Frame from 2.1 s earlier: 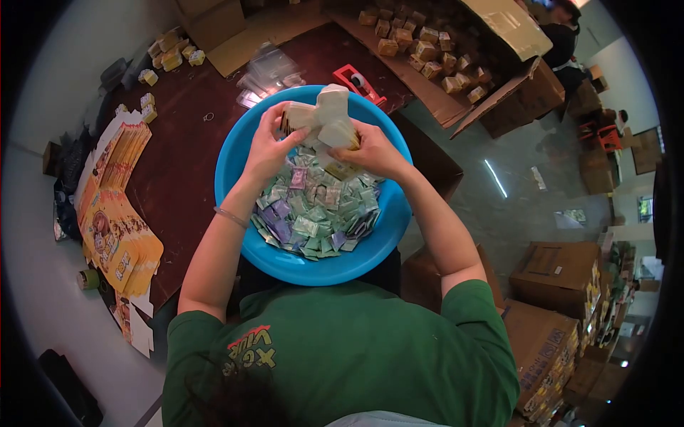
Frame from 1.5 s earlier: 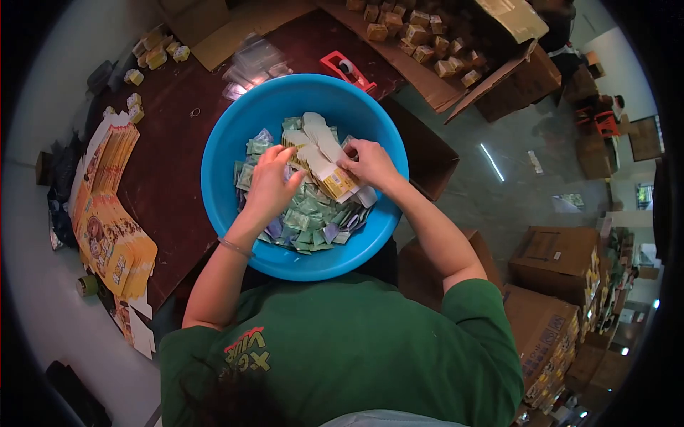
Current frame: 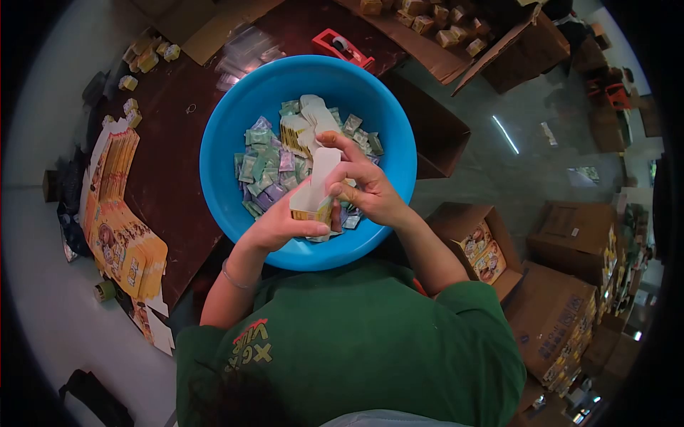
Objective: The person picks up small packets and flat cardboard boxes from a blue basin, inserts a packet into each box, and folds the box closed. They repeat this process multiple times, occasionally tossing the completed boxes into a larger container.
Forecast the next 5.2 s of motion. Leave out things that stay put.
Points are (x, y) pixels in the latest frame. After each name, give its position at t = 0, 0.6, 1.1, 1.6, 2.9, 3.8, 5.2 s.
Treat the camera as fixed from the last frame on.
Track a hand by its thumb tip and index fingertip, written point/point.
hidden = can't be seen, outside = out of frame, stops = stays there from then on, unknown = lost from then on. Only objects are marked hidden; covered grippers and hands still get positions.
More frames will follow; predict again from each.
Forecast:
small yellow cardboard box: (315, 199) (320, 179) (304, 179) (293, 175) (280, 178) (287, 187) (284, 185)
left hand: (327, 232)/(340, 184) (323, 200)/(298, 148) (303, 174)/(314, 167) (285, 188)/(299, 160) (295, 189)/(281, 159) (288, 184)/(297, 169) (281, 176)/(286, 165)
right hand: (328, 196)/(327, 188) (331, 165)/(326, 161) (309, 193)/(300, 170) (303, 191)/(290, 177) (293, 176)/(287, 166) (295, 186)/(281, 171) (285, 200)/(272, 178)

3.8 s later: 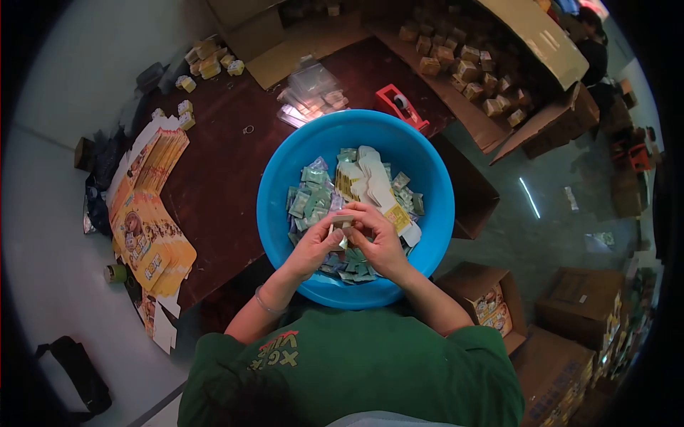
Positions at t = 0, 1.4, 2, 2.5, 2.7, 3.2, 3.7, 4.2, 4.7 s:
small yellow cardboard box: hidden hidden hidden hidden hidden (394, 222) (395, 213) (353, 240) (361, 241)
left hand: (343, 229)/(352, 217) (334, 219)/(340, 210) (322, 211)/(341, 200) (331, 225)/(340, 200) (338, 234)/(344, 200) (345, 231)/(348, 206) (351, 239)/(357, 218) (362, 251)/(375, 221) (365, 255)/(362, 194)
right hand: (349, 232)/(339, 216) (337, 243)/(331, 222) (335, 237)/(330, 217) (344, 237)/(343, 226) (347, 247)/(347, 234) (434, 140)/(434, 125) (399, 185)/(402, 182) (380, 198)/(375, 190) (363, 231)/(359, 225)

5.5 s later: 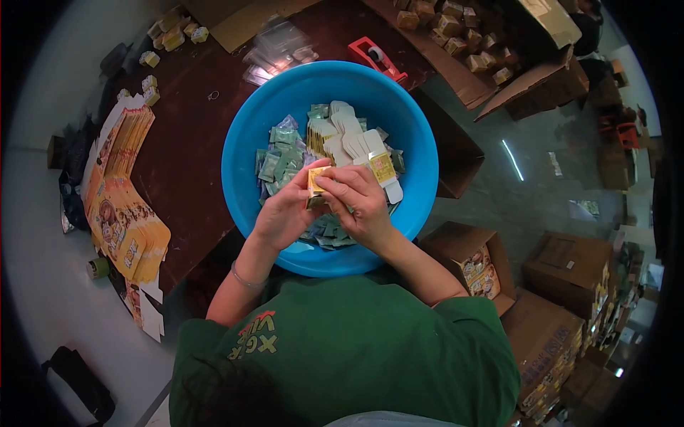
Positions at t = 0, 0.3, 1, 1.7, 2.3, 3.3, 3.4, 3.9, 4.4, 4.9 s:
small yellow cardboard box: (320, 181) (317, 184) (300, 178) (314, 191) (306, 190) (298, 191) (298, 189) (311, 192) hidden hidden
small yellow cardboard box: hidden hidden hidden hidden hidden hidden hidden (374, 167) (371, 171) (332, 198)
left hand: (306, 185)/(326, 160) (311, 194)/(321, 167) (310, 194)/(304, 166) (322, 208)/(319, 173) (317, 208)/(312, 173) (296, 181)/(306, 169) (293, 180)/(305, 164) (311, 203)/(305, 158) (323, 203)/(330, 177) (337, 214)/(338, 174)
right hand: (325, 198)/(317, 179) (330, 201)/(316, 182) (357, 223)/(349, 216) (316, 189)/(316, 181) (317, 192)/(317, 177) (299, 212)/(294, 188) (301, 205)/(294, 183) (318, 211)/(309, 174) (375, 166)/(385, 155) (339, 187)/(340, 172)

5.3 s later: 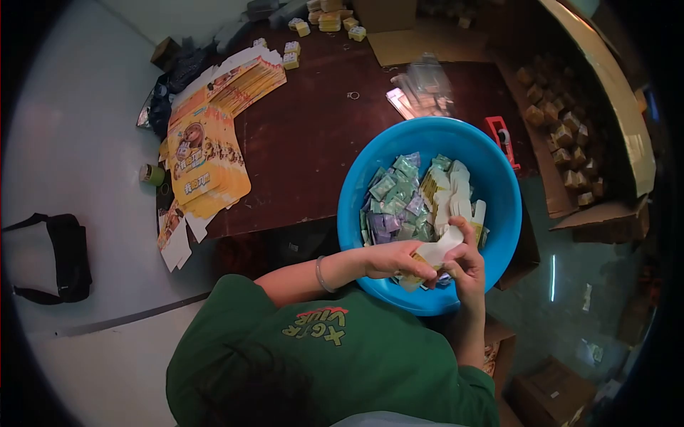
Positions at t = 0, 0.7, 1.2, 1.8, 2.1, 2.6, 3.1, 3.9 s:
small yellow cardboard box: (430, 258) (423, 246) (424, 242) (420, 230) (421, 228) (414, 227) (442, 214) (396, 199)
left hand: (431, 276)/(443, 270) (428, 266)/(441, 197) (432, 236)/(443, 222) (422, 231)/(431, 224) (423, 226)/(435, 216) (413, 234)/(422, 220) (421, 214)/(399, 174) (411, 227)/(411, 194)
right hand: (445, 265)/(446, 266) (434, 241)/(429, 234) (444, 235)/(436, 226) (425, 248)/(435, 225) (426, 247)/(431, 227) (425, 256)/(425, 238) (439, 235)/(469, 203) (448, 239)/(450, 237)

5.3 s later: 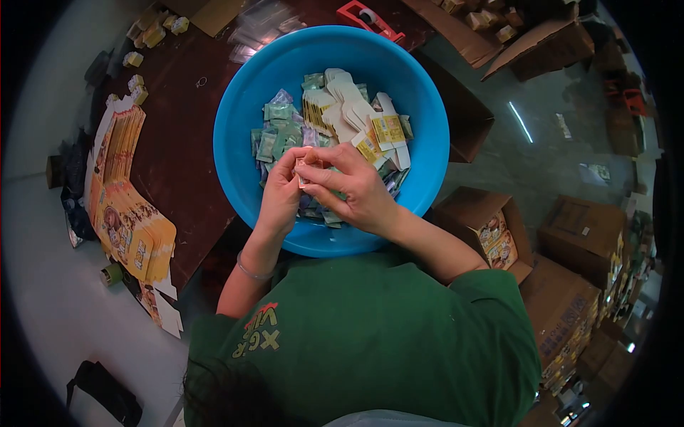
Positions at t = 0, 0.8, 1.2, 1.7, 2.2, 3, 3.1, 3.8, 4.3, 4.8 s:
small yellow cardboard box: (306, 172) (303, 155) (307, 159) (353, 129) hidden hidden hidden hidden hidden hidden
small yellow cardboard box: (388, 129) (388, 129) (388, 129) (382, 129) (378, 129) (330, 188) (338, 179) (352, 180) (355, 199) hidden
left hand: (310, 163)/(315, 150) (288, 153)/(306, 132) (288, 157)/(306, 137) (309, 163)/(311, 136) (318, 170)/(330, 151) (339, 217)/(347, 175) (356, 215)/(328, 136) (353, 210)/(344, 168) (345, 196)/(355, 180) (343, 177)/(348, 156)
right hand: (311, 193)/(301, 169) (319, 173)/(305, 157) (323, 177)/(308, 162) (353, 153)/(366, 92) (376, 133)/(389, 106) (344, 193)/(343, 183) (346, 177)/(348, 146) (369, 178)/(365, 168) (357, 197)/(353, 185) (357, 208)/(338, 190)

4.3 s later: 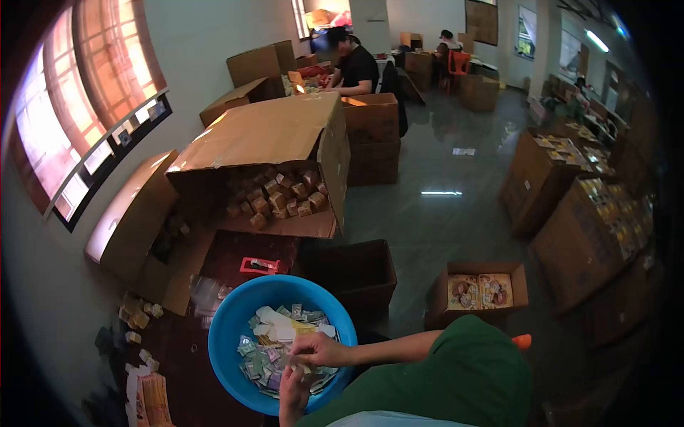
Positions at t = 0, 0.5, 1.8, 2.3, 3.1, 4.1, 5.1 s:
small yellow cardboard box: (298, 364) hidden (269, 361) (277, 363) (276, 363) (271, 354) (284, 354)
left hand: (298, 367)/(300, 357) (291, 359)/(289, 348) (275, 366)/(268, 350) (286, 365)/(261, 347) (293, 370)/(278, 359) (286, 363)/(269, 347) (299, 364)/(283, 346)
right hand: (294, 361)/(291, 358) (289, 364)/(279, 363) (279, 364)/(265, 356) (292, 368)/(268, 349) (312, 358)/(299, 355) (300, 345)/(296, 338) (289, 352)/(282, 349)

